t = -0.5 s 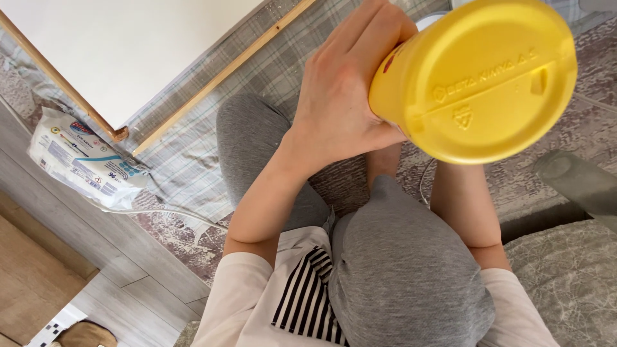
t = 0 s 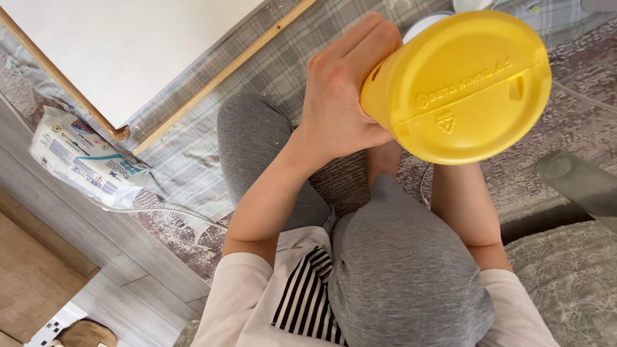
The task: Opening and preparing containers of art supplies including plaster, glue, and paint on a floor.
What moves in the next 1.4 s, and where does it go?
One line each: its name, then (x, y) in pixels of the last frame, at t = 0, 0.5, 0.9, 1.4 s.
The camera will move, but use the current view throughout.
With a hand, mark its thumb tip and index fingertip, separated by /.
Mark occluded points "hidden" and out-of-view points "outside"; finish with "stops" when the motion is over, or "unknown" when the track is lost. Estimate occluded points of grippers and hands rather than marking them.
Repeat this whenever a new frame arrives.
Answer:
yellow plastic glue bottle: (453, 89) (449, 89) (446, 91) (305, 52)
left hand: (434, 90)/(395, 63) (433, 91)/(389, 66) (428, 93)/(383, 67) (340, 97)/(321, 58)
right hand: (404, 129)/(430, 91) (369, 102)/(401, 42) (343, 92)/(374, 18) (353, 114)/(378, 35)

